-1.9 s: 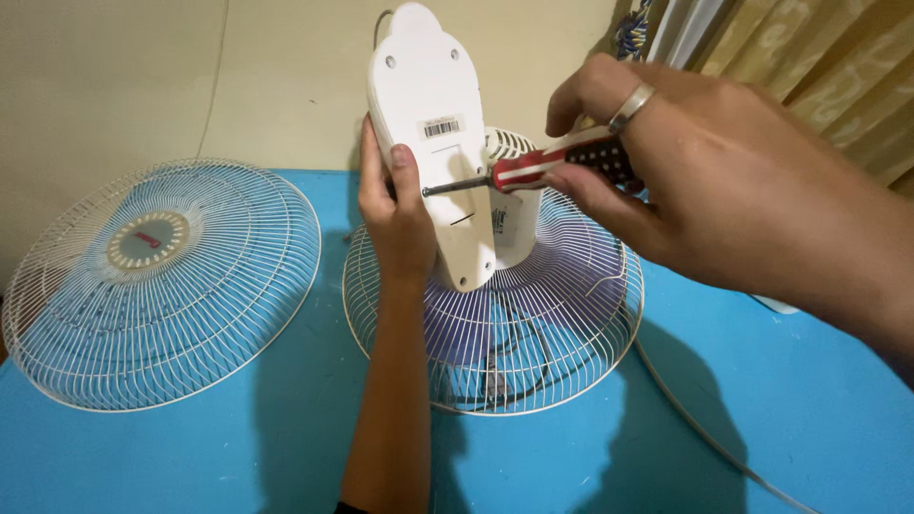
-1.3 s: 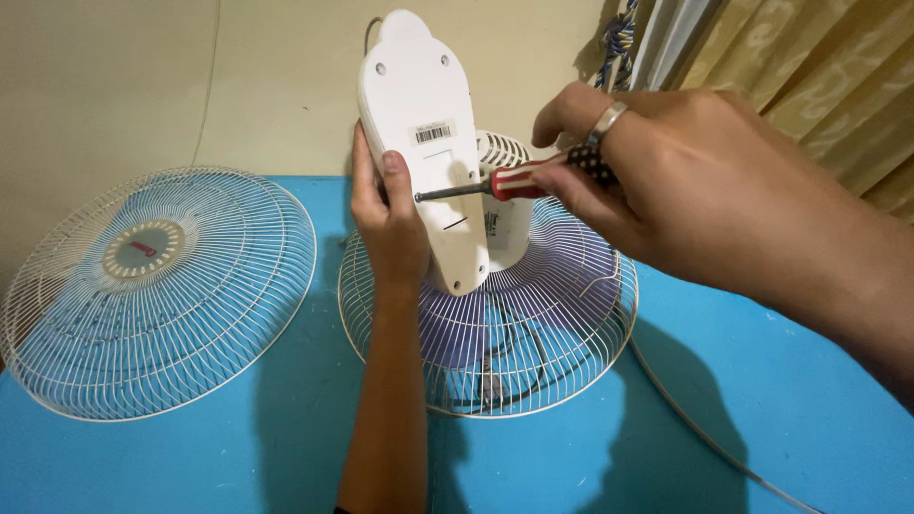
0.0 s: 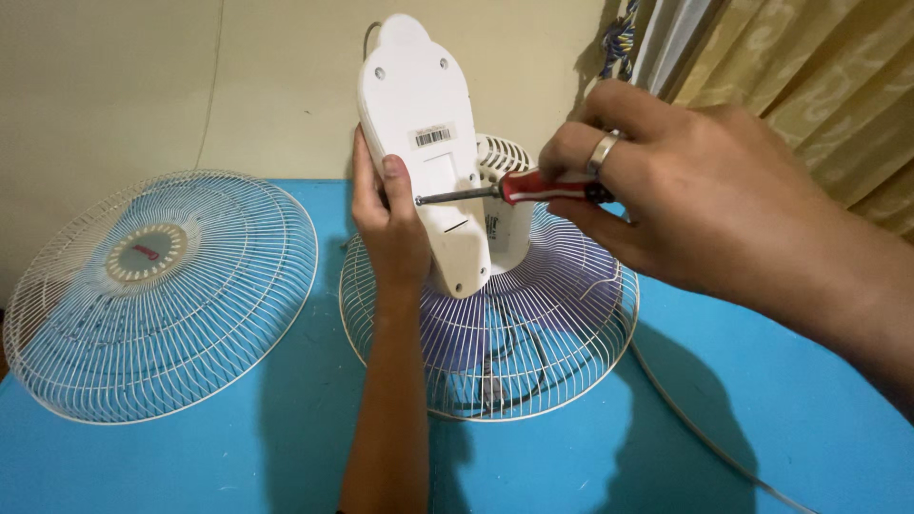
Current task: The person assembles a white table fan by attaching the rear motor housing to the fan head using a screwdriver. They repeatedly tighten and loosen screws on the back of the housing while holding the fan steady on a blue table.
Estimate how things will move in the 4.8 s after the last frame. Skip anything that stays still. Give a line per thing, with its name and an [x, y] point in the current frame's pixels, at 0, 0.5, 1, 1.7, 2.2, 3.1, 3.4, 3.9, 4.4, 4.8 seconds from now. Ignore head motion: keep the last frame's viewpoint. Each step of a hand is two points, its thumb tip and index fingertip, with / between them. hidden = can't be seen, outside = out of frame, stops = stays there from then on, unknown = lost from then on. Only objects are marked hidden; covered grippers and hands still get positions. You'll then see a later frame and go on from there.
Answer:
screwdriver with stars-and-stripes handle: [526, 187] [530, 187] [525, 197] [525, 187] [527, 180] [534, 201] [549, 192] [491, 168] [474, 191] [482, 189]
right hand: [555, 213]/[559, 165] [559, 206]/[593, 176] [548, 231]/[579, 184] [559, 207]/[595, 174] [569, 196]/[548, 146] [563, 214]/[558, 182] [564, 225]/[573, 182] [438, 215]/[458, 199] [428, 209]/[442, 194] [430, 202]/[446, 195]

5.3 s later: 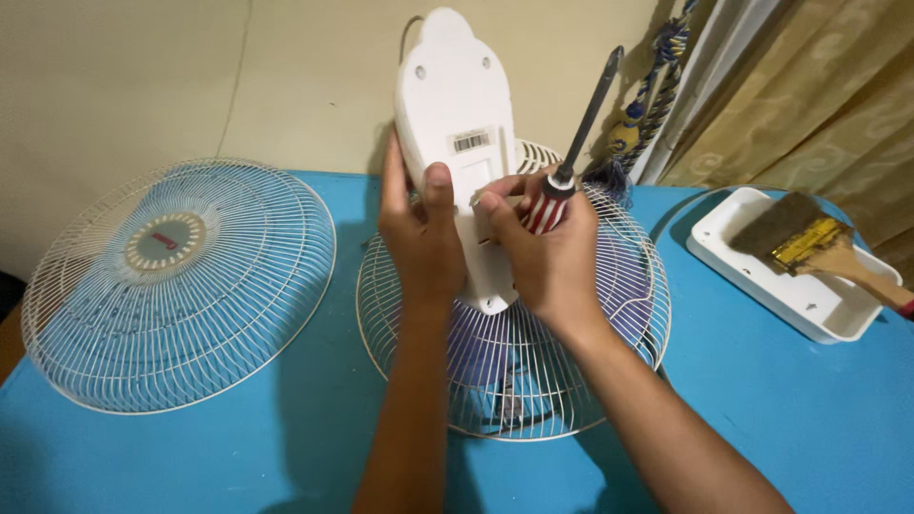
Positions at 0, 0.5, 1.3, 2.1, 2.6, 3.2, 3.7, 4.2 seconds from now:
white table fan with hinged base: [478, 226] [486, 226] [508, 257] [490, 275] [488, 276] [491, 277] [489, 276] [494, 264]
screwdriver with stars-and-stripes handle: [561, 178] [603, 179] [713, 227] [691, 240] [693, 236] [699, 234] [699, 233] [757, 224]
small metal screw: [474, 201] [515, 194] [631, 243] hidden hidden hidden hidden hidden
left hand: [439, 165]/[401, 123] [507, 177]/[493, 129] [563, 255]/[563, 197] [587, 319]/[607, 266] [607, 309]/[610, 260] [628, 304]/[627, 269] [624, 312]/[620, 275] [689, 276]/[688, 236]
right hand: [491, 201]/[525, 211] [525, 194]/[530, 205] [646, 241]/[675, 248] [630, 250]/[652, 259] [629, 249]/[655, 258] [634, 246]/[660, 255] [634, 248]/[659, 258] [687, 232]/[711, 244]

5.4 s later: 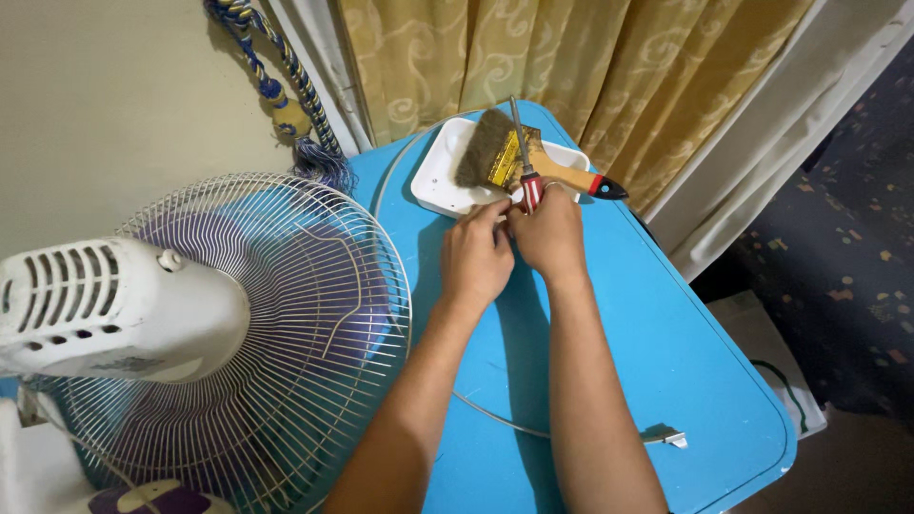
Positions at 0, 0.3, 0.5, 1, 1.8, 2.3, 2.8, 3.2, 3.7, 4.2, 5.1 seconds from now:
white table fan with hinged base: [164, 368] [164, 368] [164, 368] [164, 368] [212, 401] [183, 390] [113, 370] [125, 348] [140, 349] [139, 357] [142, 342]
screwdriver with stars-and-stripes handle: [528, 173] [540, 168] [536, 165] [375, 208] outside [70, 453] outside outside [102, 372] [17, 443] outside
left hand: [499, 226]/[507, 201] [495, 229]/[502, 203] [485, 234]/[488, 207] [331, 303]/[301, 257] outside outside outside outside outside outside outside
right hand: [516, 208]/[525, 195] [522, 204]/[535, 198] [514, 201]/[527, 197] [339, 253]/[359, 260] outside outside/[24, 451] outside outside [136, 399]/[127, 352] [60, 468]/[26, 430] [28, 483]/outside

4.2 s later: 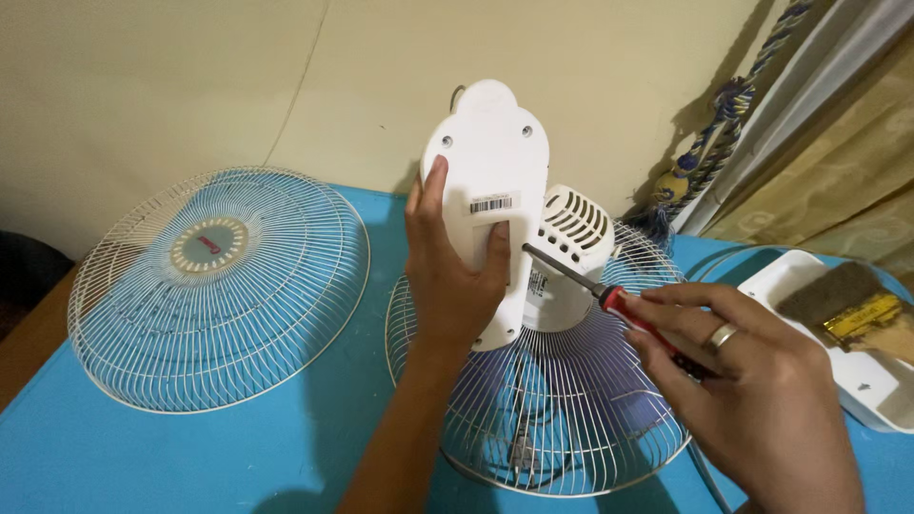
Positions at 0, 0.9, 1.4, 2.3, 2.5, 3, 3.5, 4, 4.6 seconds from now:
white table fan with hinged base: [508, 271] [516, 263] [514, 252] stops
small metal screw: [526, 247] [539, 251] [538, 245] [544, 245] [544, 250] [549, 256] [550, 266] [549, 254] [546, 252]
left hand: [501, 222]/[433, 163] [510, 227]/[450, 157] [507, 221]/[449, 157] [512, 223]/[461, 166] [511, 223]/[459, 165] [513, 224]/[461, 165] [514, 226]/[463, 167] stops
right hand: [637, 337]/[632, 297] [655, 337]/[657, 296] [670, 309]/[681, 303] [638, 320]/[676, 283] [622, 306]/[684, 307] [619, 344]/[655, 280] [632, 366]/[635, 325] [639, 342]/[660, 292] [626, 322]/[665, 305]

